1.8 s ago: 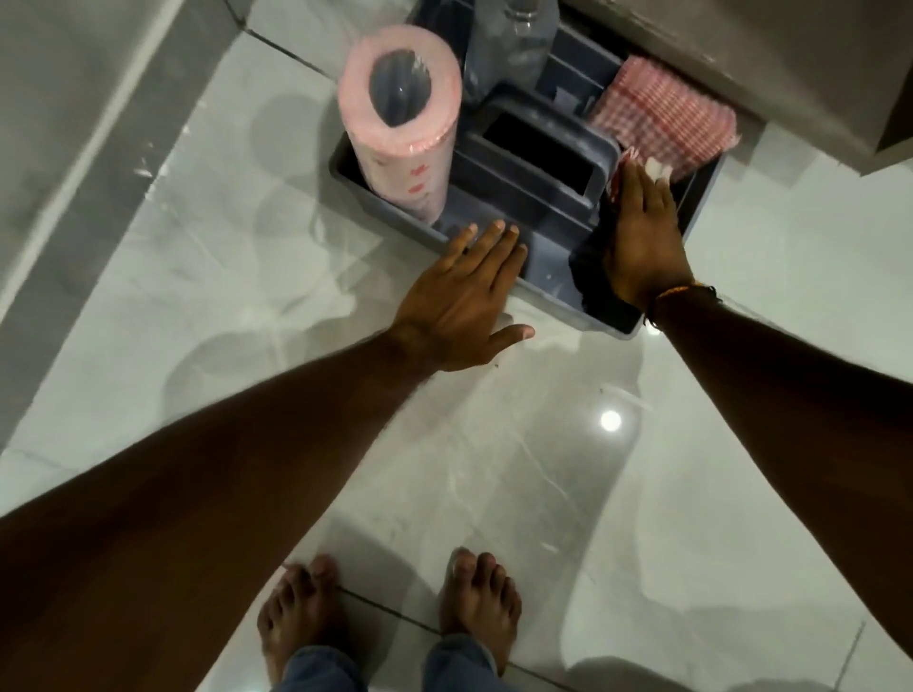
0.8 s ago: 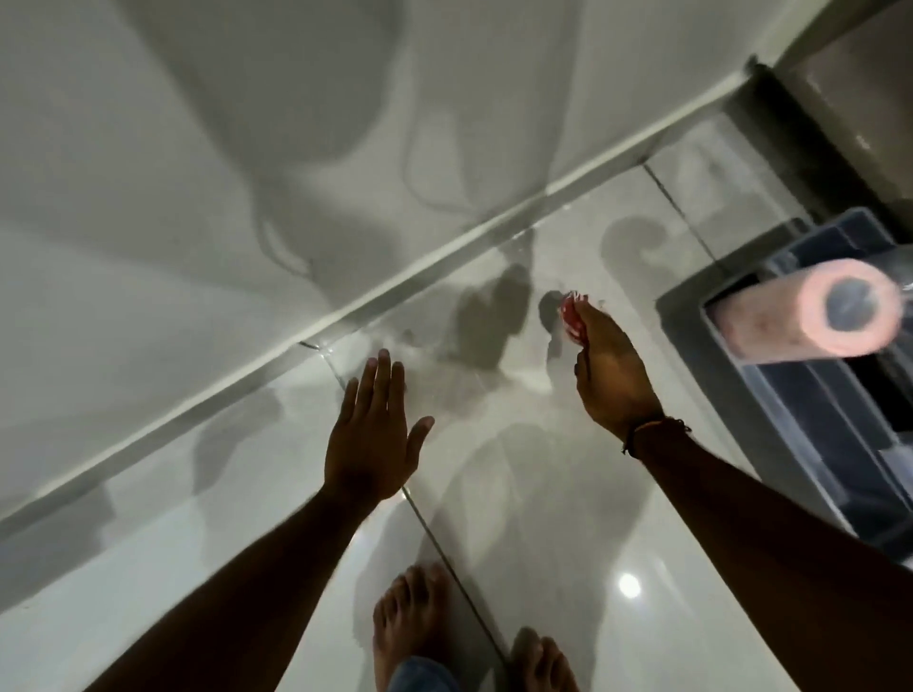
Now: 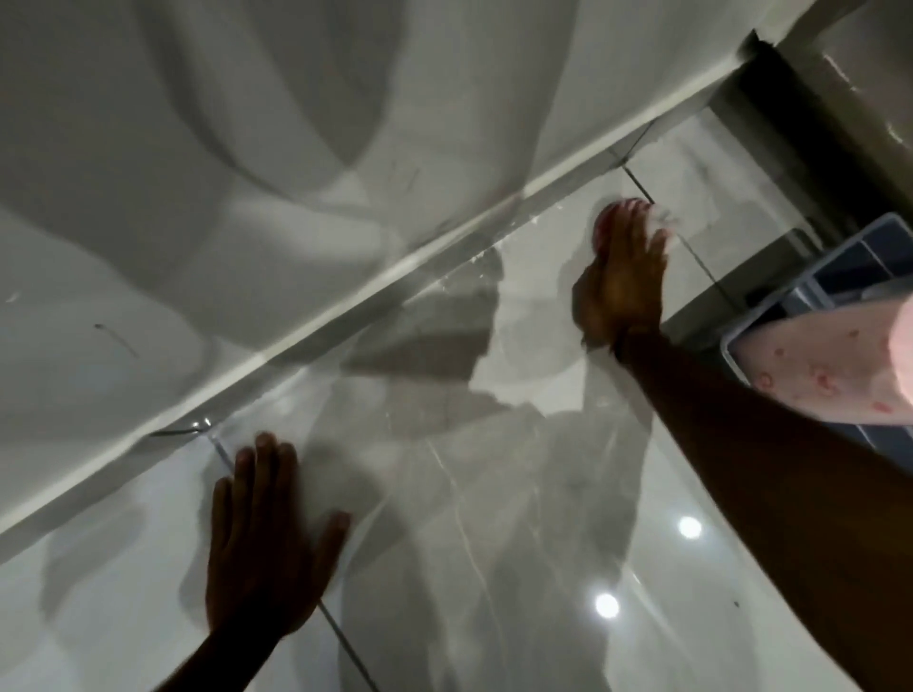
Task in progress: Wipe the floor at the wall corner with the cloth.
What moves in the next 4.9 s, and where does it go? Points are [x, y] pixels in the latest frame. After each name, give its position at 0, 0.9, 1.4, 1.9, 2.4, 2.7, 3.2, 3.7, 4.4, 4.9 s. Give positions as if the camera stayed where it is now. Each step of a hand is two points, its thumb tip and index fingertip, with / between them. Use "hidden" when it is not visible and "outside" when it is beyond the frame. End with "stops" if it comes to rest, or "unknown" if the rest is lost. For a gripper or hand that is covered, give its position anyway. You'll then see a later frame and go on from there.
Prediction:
small red and white cloth: [631, 225] [388, 331] [417, 305] [598, 196] [336, 359] [299, 388] [399, 316] [624, 188] [287, 394] [509, 250]
left hand: [338, 511]/[276, 447] [340, 509]/[274, 447] [339, 508]/[276, 446] [341, 509]/[276, 446] [340, 510]/[274, 448] [339, 507]/[268, 449] [341, 506]/[269, 446] [339, 505]/[264, 446] [319, 508]/[242, 460] [339, 509]/[235, 453]
right hand: [608, 260]/[632, 207] [391, 386]/[362, 331] [417, 354]/[393, 316] [574, 214]/[591, 176] [354, 408]/[308, 368] [329, 438]/[265, 407] [410, 369]/[370, 332] [584, 221]/[604, 181] [271, 456]/[250, 409] [508, 297]/[478, 258]

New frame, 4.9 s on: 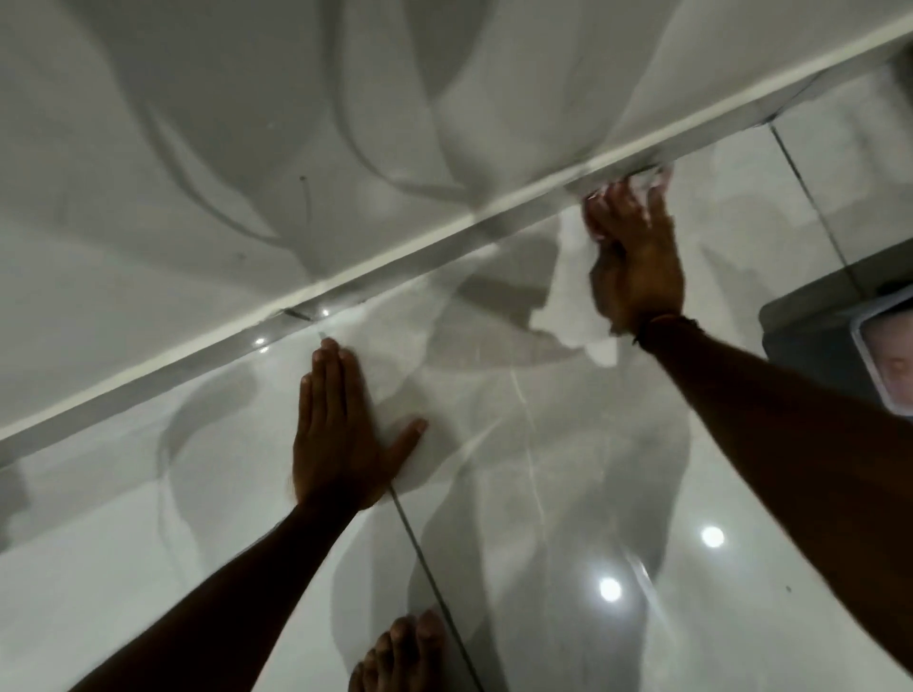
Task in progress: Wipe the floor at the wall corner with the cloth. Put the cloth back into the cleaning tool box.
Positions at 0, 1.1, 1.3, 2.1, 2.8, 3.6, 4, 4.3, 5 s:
small red and white cloth: [628, 197] [397, 298] [414, 294] [741, 157] [416, 287] [720, 166] [390, 299] [380, 346] outside
left hand: [419, 417]/[337, 349] [411, 414]/[342, 354] [417, 418]/[341, 353] [416, 420]/[339, 350] [417, 417]/[339, 352] [417, 419]/[340, 352] [405, 421]/[343, 356] [422, 438]/[350, 358] outside
right hand: [614, 247]/[592, 202] [391, 354]/[371, 313] [440, 350]/[390, 310] [691, 192]/[713, 148] [437, 342]/[391, 302] [678, 199]/[690, 153] [358, 350]/[362, 306] [394, 355]/[377, 334] outside

